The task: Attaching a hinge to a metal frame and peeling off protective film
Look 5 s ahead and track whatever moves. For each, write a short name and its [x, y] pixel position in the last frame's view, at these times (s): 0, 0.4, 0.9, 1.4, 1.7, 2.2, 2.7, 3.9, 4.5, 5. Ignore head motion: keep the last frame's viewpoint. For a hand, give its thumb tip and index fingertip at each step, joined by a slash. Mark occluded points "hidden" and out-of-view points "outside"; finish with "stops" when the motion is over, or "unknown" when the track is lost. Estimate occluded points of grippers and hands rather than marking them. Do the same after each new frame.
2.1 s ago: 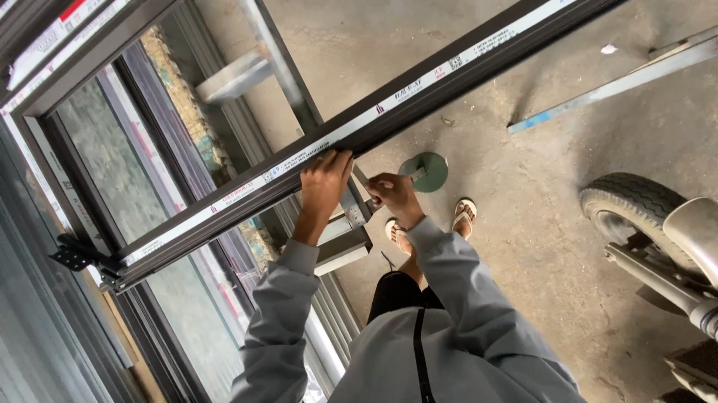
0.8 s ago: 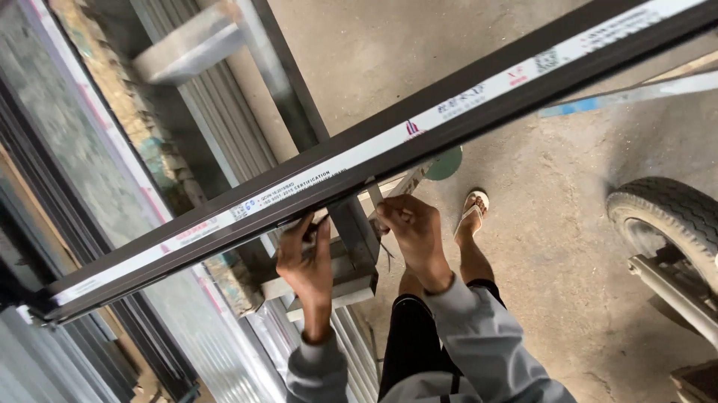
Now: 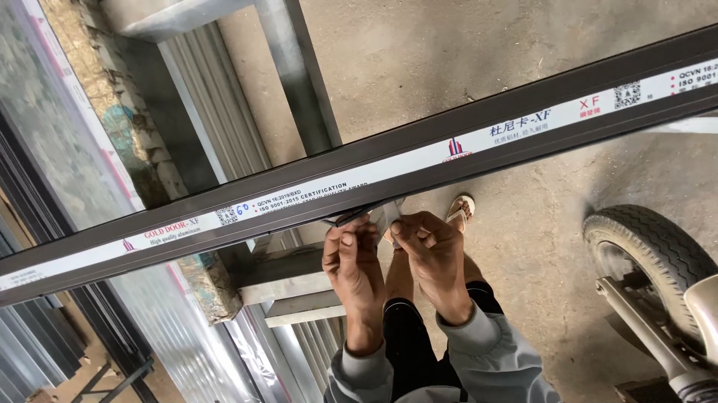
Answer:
thin metal cutter blade: [392, 213] [393, 214] [435, 240] [436, 225] [394, 226] [388, 211] [394, 208] [395, 212] [414, 208] [410, 207]
short black rubber seal strip: [350, 214] [349, 243] [343, 225] [345, 222] [339, 220] [338, 217] [342, 217] [339, 219] [345, 210] [352, 204]
left hand: [347, 235]/[349, 225] [377, 232]/[374, 233] [345, 226]/[349, 235] [369, 209]/[364, 211] [358, 214]/[353, 204] [352, 212]/[348, 208] stops
right hand: [390, 222]/[394, 231] [388, 223]/[390, 229] [435, 254]/[426, 247] [444, 244]/[438, 231] [398, 246]/[399, 242] [386, 226]/[388, 226] [393, 222]/[395, 223] [400, 228]/[400, 232] [430, 236]/[435, 220] [415, 229]/[415, 210]

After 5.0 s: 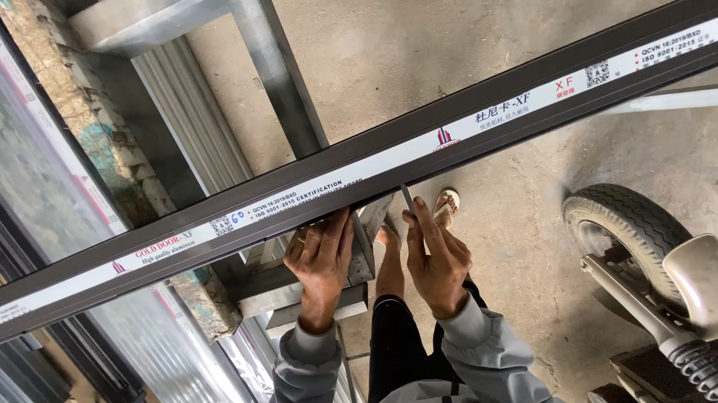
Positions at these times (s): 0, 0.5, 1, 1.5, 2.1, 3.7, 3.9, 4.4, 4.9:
thin metal cutter blade: [408, 200] [405, 200] [407, 199] [484, 247] [666, 262] [651, 342] outside outside outside
short black rubber seal strip: [342, 208] [340, 210] [395, 281] [437, 335] [398, 198] stops
left hand: [350, 214]/[350, 203] [349, 216]/[348, 207] [411, 279]/[414, 278] [437, 342]/[437, 337] [440, 332]/[426, 314] unknown
right hand: [414, 222]/[414, 203] [412, 222]/[408, 201] [413, 226]/[405, 202] [486, 268]/[484, 264] [660, 277]/[654, 274] [637, 356]/[618, 349] outside/[704, 321] outside outside

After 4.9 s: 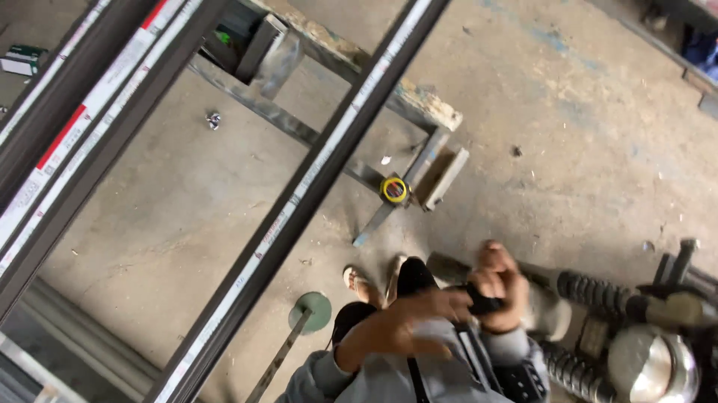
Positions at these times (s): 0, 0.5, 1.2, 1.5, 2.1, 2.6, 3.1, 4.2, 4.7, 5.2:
thin metal cutter blade: [510, 216] [588, 103] hidden hidden [513, 165] [502, 221] [462, 246] [326, 229] [322, 230] [318, 237]
black metal hinge: [494, 341] [540, 182] [569, 125] [545, 139] [458, 244] [453, 283] [431, 297] [307, 263] stops
yellow and black tape measure: [394, 190] [396, 188] [247, 74] [248, 60] hidden hidden hidden hidden hidden hidden
left hand: [447, 337]/[461, 310] [413, 191]/[395, 172] [265, 73]/[220, 66] [382, 166]/[391, 149] [451, 275]/[447, 265] [433, 311]/[431, 299] [409, 331]/[401, 315] [288, 291]/[297, 283] [292, 287]/[282, 280] [298, 285]/[280, 280]
right hand: [496, 255]/[498, 248] [583, 117]/[582, 114] [622, 59]/[618, 60] [603, 60]/[597, 59] [516, 171]/[500, 172] [502, 235]/[502, 242] [471, 256]/[472, 264] [332, 234]/[340, 243] [328, 236]/[338, 243] [321, 244]/[333, 250]

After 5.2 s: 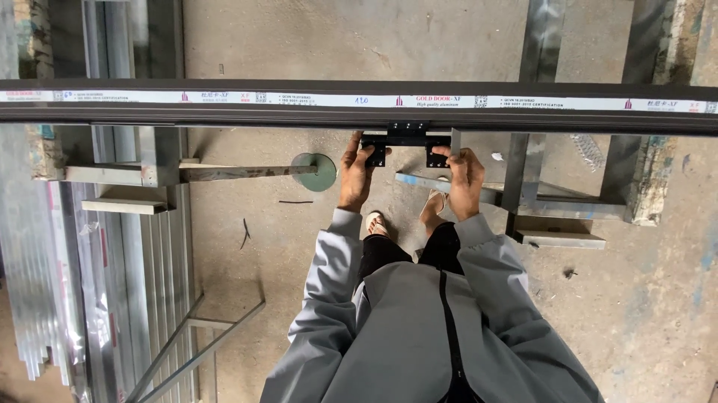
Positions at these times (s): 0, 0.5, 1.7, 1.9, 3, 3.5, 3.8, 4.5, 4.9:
thin metal cutter blade: [455, 142] [454, 140] [464, 144] [458, 140] [453, 138] [450, 138] [468, 193] [492, 228] [546, 256]
black metal hinge: [406, 140] [405, 139] [397, 138] [397, 136] [395, 138] [391, 137] [395, 133] [398, 134] [395, 165]
left hand: [372, 148]/[364, 127] [370, 147]/[363, 129] [369, 134]/[369, 130] [371, 134]/[372, 132] [375, 131]/[374, 131] [370, 133]/[370, 133] [369, 131]/[367, 128] [386, 151]/[384, 144] [382, 168]/[385, 166]
right hand: [449, 150]/[449, 166] [449, 147]/[448, 164] [461, 166]/[469, 146] [456, 163]/[460, 142] [452, 164]/[457, 140] [450, 166]/[453, 140] [465, 216]/[472, 193] [490, 241]/[499, 227] [537, 260]/[531, 251]

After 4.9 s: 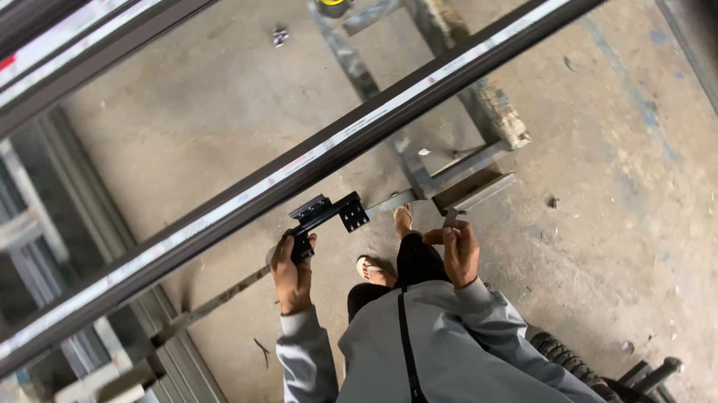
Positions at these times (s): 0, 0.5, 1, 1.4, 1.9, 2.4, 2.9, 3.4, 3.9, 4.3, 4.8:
thin metal cutter blade: [451, 219] [487, 82] [477, 47] [467, 58] [487, 62] [533, 109] [446, 233] [345, 227] [325, 190] [322, 184] [320, 183]
black metal hinge: [324, 217] [392, 127] [404, 120] [401, 126] [403, 127] [409, 117] [409, 117] hidden hidden hidden hidden
left hand: [289, 234]/[294, 230] [364, 119]/[355, 113] [394, 100]/[382, 92] [392, 92]/[385, 84] [396, 96]/[385, 83] [296, 112]/[290, 101] [261, 157]/[263, 151] [300, 177]/[301, 173] [327, 170]/[323, 169] [324, 169]/[324, 169] [316, 164]/[326, 169]
right hand: [446, 226]/[439, 223] [481, 98]/[478, 102] [475, 59]/[474, 66] [466, 69]/[465, 72] [484, 71]/[479, 72] [525, 118]/[520, 123] [441, 241]/[436, 244] [340, 240]/[351, 227] [320, 201]/[329, 190] [317, 195]/[327, 184] [315, 194]/[326, 183]

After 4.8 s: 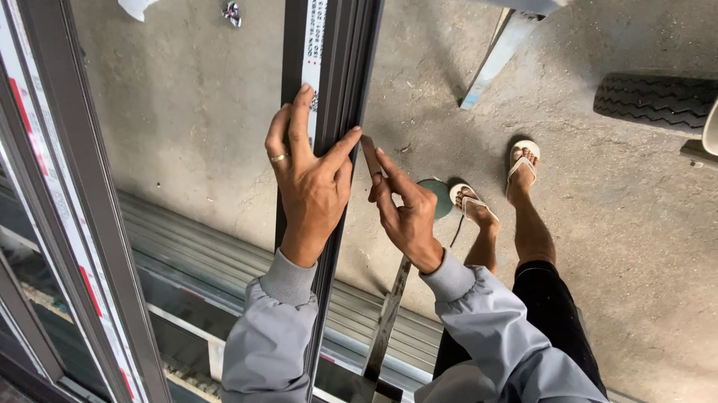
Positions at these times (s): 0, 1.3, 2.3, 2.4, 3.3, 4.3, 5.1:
thin metal cutter blade: [370, 157] [377, 160] [366, 182] [364, 192] [370, 174] [374, 196] [360, 240]
left hand: [339, 141]/[359, 132] [352, 141]/[358, 131] [342, 142]/[359, 131] [342, 142]/[359, 131] [350, 144]/[361, 133] [365, 142]/[367, 125] [365, 144]/[366, 130]
right hand: [378, 177]/[377, 150] [386, 181]/[386, 155] [376, 203]/[374, 177] [375, 212]/[373, 186] [379, 194]/[379, 169] [383, 200]/[368, 185] [378, 244]/[357, 232]

